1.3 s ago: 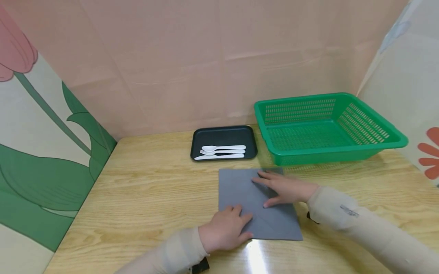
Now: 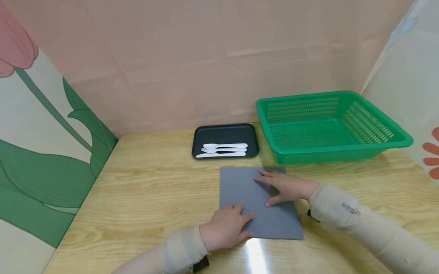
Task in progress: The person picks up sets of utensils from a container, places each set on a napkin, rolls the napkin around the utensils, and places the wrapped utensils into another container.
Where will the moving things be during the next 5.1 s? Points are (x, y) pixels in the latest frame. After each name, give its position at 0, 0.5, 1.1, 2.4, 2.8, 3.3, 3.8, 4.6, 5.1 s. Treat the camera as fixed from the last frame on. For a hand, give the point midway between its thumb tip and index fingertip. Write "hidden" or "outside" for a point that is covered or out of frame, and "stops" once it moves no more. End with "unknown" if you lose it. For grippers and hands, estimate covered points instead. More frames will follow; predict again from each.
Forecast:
left hand: (262, 227) (261, 226) (257, 223) (251, 214) (251, 211) (245, 205) (243, 203) stops

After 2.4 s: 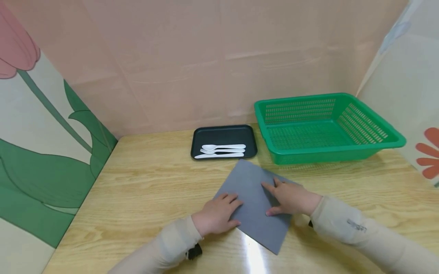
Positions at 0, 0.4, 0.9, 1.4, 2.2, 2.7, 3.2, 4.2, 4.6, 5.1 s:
left hand: (250, 213) (249, 211) (244, 204) (241, 202) (240, 201) (240, 201) (243, 204) unknown
right hand: (273, 200) (275, 201) (278, 202) (279, 204) (280, 205) (286, 204) (289, 204) (289, 204) (289, 203) (283, 195)

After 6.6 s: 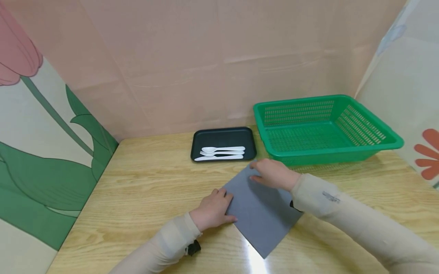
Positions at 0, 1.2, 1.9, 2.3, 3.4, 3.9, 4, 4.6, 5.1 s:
right hand: (260, 175) (248, 165) (246, 158) (244, 157) stops

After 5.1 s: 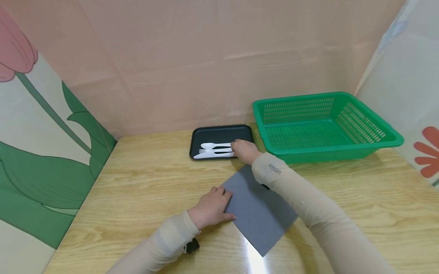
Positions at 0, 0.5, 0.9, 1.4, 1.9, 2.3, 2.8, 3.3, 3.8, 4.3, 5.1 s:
white plastic knife: (218, 155) (219, 155) (219, 154) (219, 153) (219, 154) (219, 154) (220, 154) (221, 154) (223, 153) (224, 154) (228, 155)
right hand: (242, 154) (242, 154) (243, 154) (244, 154) (245, 155) (246, 156) (247, 157) (249, 159) (252, 159) (253, 160) (256, 163)

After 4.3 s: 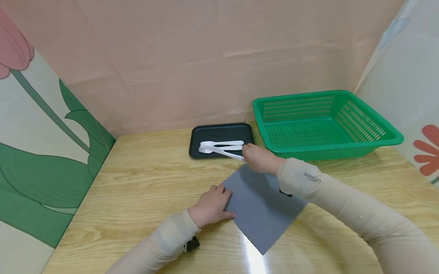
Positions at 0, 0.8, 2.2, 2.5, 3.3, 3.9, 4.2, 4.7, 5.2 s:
white plastic knife: (224, 153) (228, 154) (235, 158) (237, 159) (241, 161) (245, 164) (246, 165) (248, 167) (251, 171)
right hand: (253, 159) (256, 162) (262, 168) (263, 169) (267, 173) (269, 176) (270, 178) (271, 180) (273, 183)

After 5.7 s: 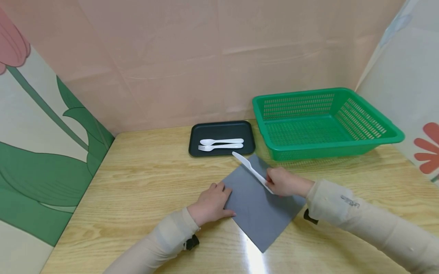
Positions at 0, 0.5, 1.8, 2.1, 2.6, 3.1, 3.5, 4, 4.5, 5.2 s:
white plastic knife: (253, 171) (255, 172) (258, 176) (258, 176) (257, 178) (256, 179) stops
right hand: (275, 185) (276, 186) (277, 189) (276, 189) (273, 193) (268, 196) (265, 201) (263, 200) stops

